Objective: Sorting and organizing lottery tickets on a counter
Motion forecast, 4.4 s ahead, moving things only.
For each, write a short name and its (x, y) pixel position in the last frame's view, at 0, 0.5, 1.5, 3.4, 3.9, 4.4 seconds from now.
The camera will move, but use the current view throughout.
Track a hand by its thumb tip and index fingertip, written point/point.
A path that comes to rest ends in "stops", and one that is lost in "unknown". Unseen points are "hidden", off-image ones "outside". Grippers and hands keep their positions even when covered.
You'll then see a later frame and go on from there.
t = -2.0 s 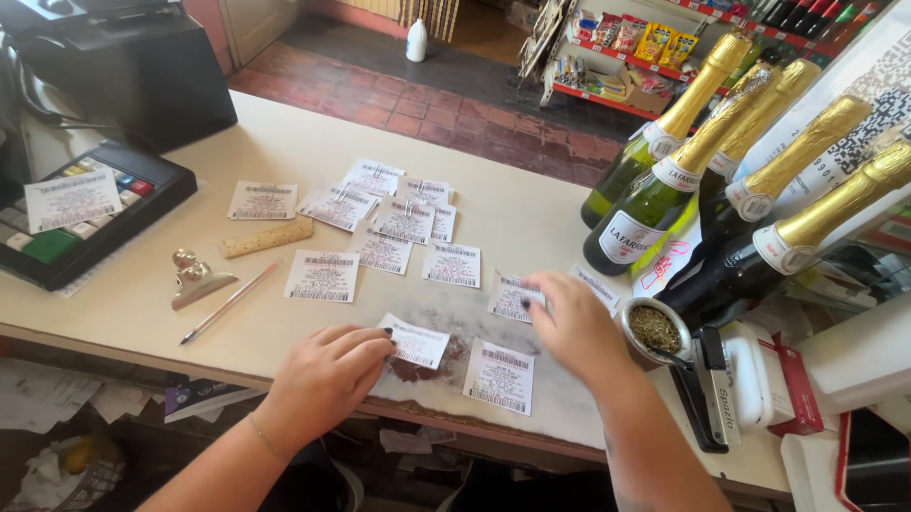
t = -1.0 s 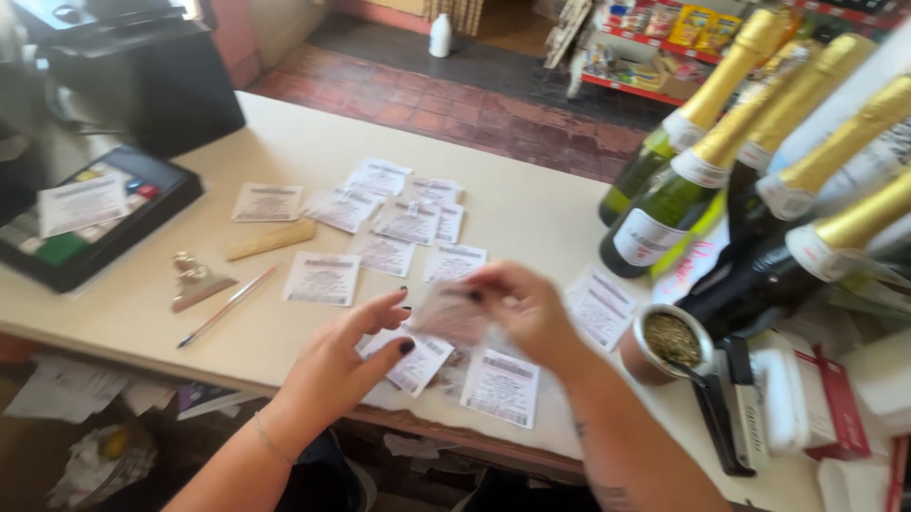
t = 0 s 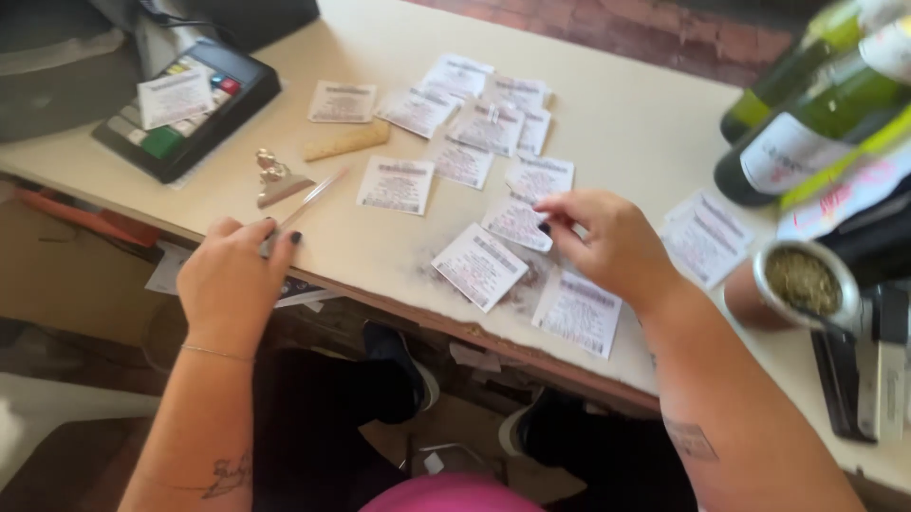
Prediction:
clear ballpoint pen: (302, 208) (314, 284) (338, 430) hidden hidden outside
white lottery ticket: (518, 222) (517, 215) (504, 208) stops
small scrap of paper: hidden hidden hidden (146, 349) (166, 363) hidden
left hand: (290, 239)/(272, 228) (310, 303)/(292, 312) (370, 379)/(373, 380) (110, 379)/(120, 385) (294, 456)/(306, 462) (22, 374)/(6, 374)
right hand: (548, 225)/(536, 208) (547, 224)/(535, 215) (508, 348)/(526, 330) unknown

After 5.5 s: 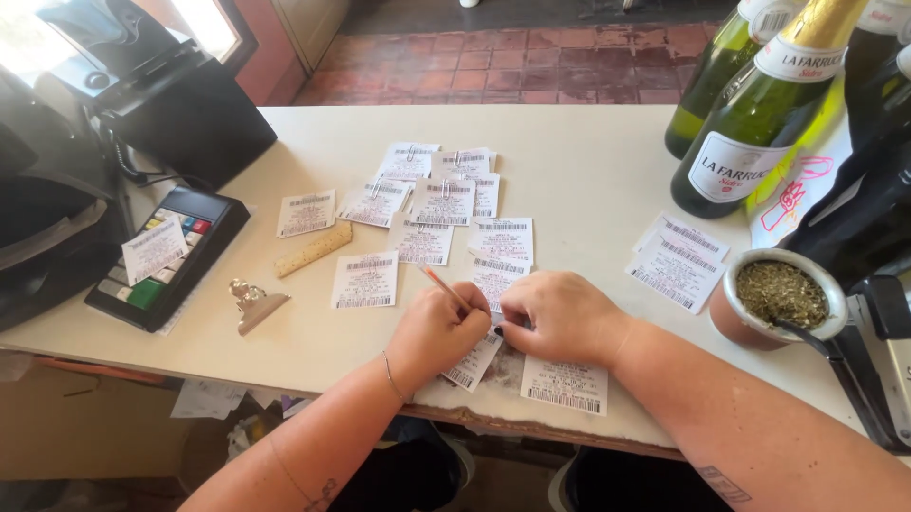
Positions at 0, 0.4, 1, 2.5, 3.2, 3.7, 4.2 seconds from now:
clear ballpoint pen: (450, 292) (448, 294) (451, 294) (454, 293) (336, 295) (424, 436) (485, 362)
white lottery ticket: (470, 360) (470, 360) (470, 360) (470, 360) (470, 360) (454, 337) (439, 333)
left hand: (478, 318)/(486, 318) (476, 317)/(484, 319) (478, 317)/(485, 320) (487, 323)/(493, 324) (380, 285)/(408, 301) (455, 405)/(469, 387) (516, 372)/(536, 359)
right hand: (494, 327)/(528, 331) (496, 325)/(527, 335) (496, 321)/(525, 333) (523, 286)/(540, 296) (529, 272)/(545, 285) (571, 325)/(547, 321) (561, 327)/(546, 325)

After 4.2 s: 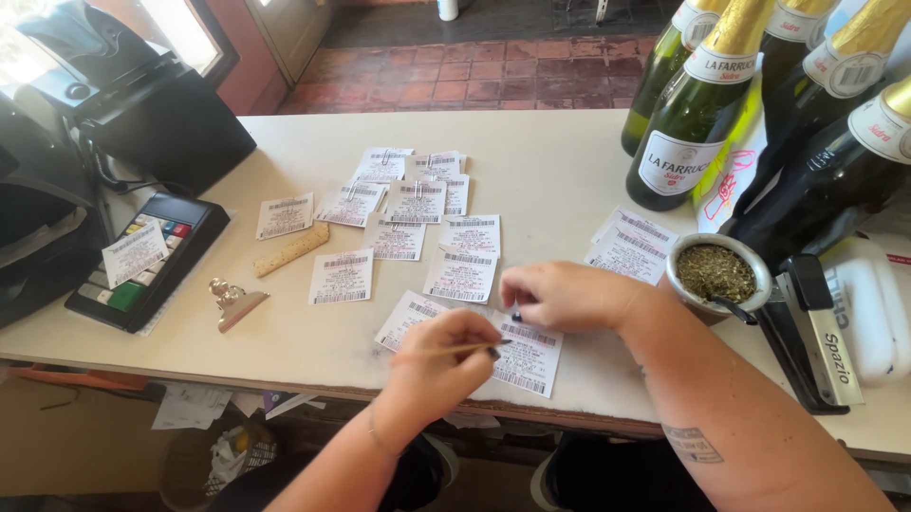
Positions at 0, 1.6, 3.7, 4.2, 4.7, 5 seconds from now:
clear ballpoint pen: (453, 348) (509, 322) (680, 375) (684, 372) stops
white lottery ticket: (525, 357) (538, 365) (719, 365) stops
left hand: (482, 357)/(500, 344) (535, 334)/(539, 331) (664, 391)/(627, 390) (695, 403)/(674, 364) (427, 410)/(408, 351) (345, 279)/(335, 253)

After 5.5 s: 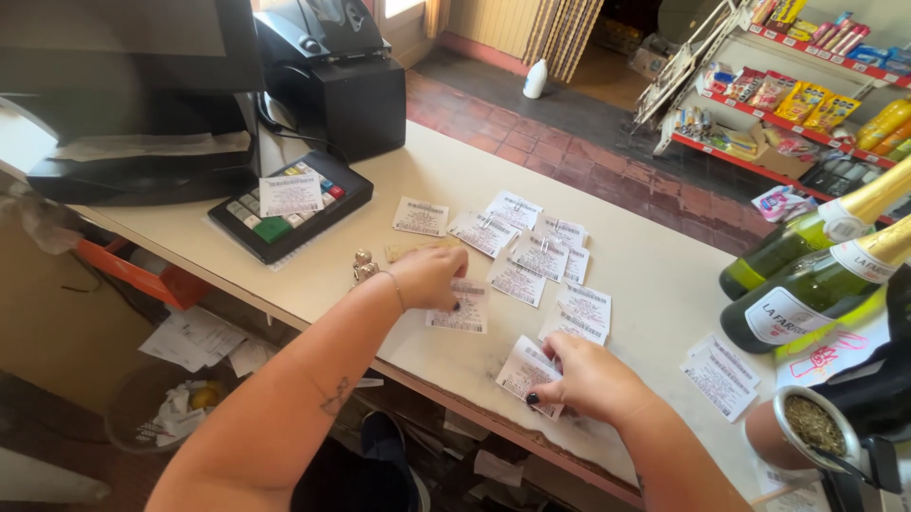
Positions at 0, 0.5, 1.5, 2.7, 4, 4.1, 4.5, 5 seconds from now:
white lottery ticket: (458, 306) (499, 270) (531, 299) (574, 282) (596, 293) (586, 298) (586, 296) (581, 301)
left hand: (458, 305)/(458, 275) (490, 248)/(500, 236) (520, 277)/(531, 250) (561, 261)/(573, 231) (504, 210)/(512, 196) (480, 199)/(488, 190) (423, 172)/(430, 161) (406, 166)/(410, 157)
right hand: (529, 399)/(551, 362) (552, 371)/(552, 333) (598, 316)/(593, 306) (609, 279)/(624, 269) (611, 304)/(618, 276) (600, 312)/(604, 286) (594, 307)/(599, 287) (588, 309)/(595, 295)

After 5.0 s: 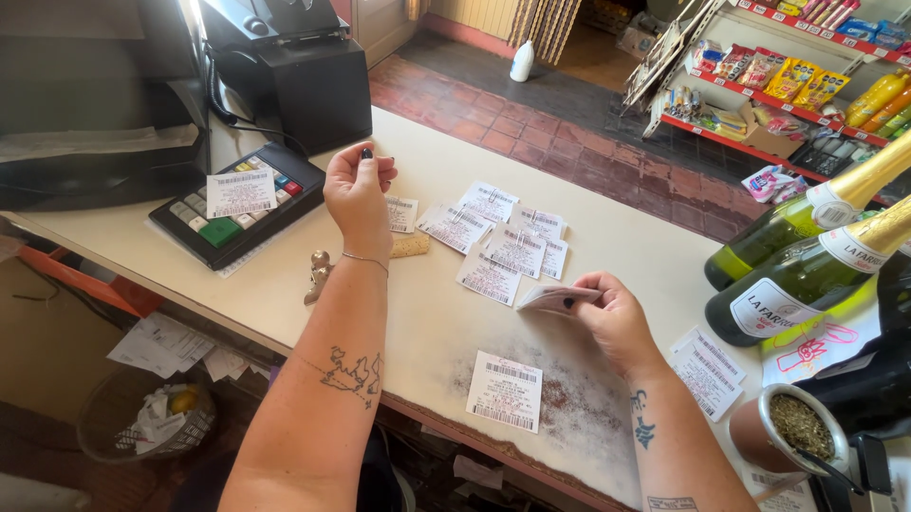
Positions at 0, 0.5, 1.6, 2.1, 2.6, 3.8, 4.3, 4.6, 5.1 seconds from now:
white lottery ticket: (559, 299) (559, 293) (549, 294) (571, 262) (500, 198) (488, 177) (524, 235) (551, 270) (558, 264)
paper-clipped lottery tickets: (515, 250) (515, 250) (515, 250) (528, 250) (541, 251) (537, 237) hidden hidden hidden
paper-clipped lottery tickets: (539, 223) (539, 223) (539, 223) (539, 223) (539, 223) hidden (557, 262) hidden hidden
left hand: (368, 157)/(372, 147) (364, 156)/(368, 146) (510, 244)/(528, 219) (553, 252)/(571, 236) (488, 194)/(497, 170) (475, 175)/(479, 156) (511, 220)/(524, 201) (535, 262)/(545, 250) (536, 254)/(560, 233)
right hand: (567, 307)/(574, 292) (565, 300)/(573, 290) (552, 301)/(559, 299) (566, 272)/(576, 270) (538, 277)/(560, 239) (533, 240)/(550, 231) (538, 242)/(546, 236) (559, 248)/(540, 238) (584, 273)/(610, 243)

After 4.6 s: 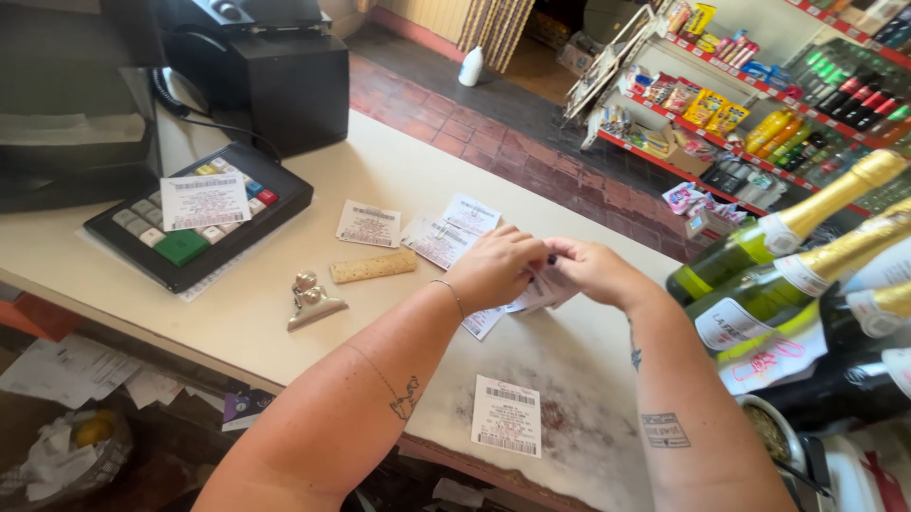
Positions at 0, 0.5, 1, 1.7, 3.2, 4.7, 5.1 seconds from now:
white lottery ticket: (541, 284) (550, 279) (542, 290) (539, 278) (557, 301) (509, 326) (503, 330)
paper-clipped lottery tickets: (434, 240) (434, 240) (434, 240) (434, 240) (450, 250) (503, 284) (503, 288)
left hand: (525, 277)/(536, 266) (528, 269)/(552, 249) (528, 287)/(543, 246) (517, 287)/(535, 257) (452, 235)/(428, 207) (522, 251)/(487, 242) (548, 252)/(516, 266)
right hand: (549, 263)/(528, 252) (577, 290)/(599, 260) (570, 286)/(570, 263) (543, 300)/(553, 265) (567, 298)/(558, 284) (504, 324)/(501, 306) (508, 326)/(503, 307)

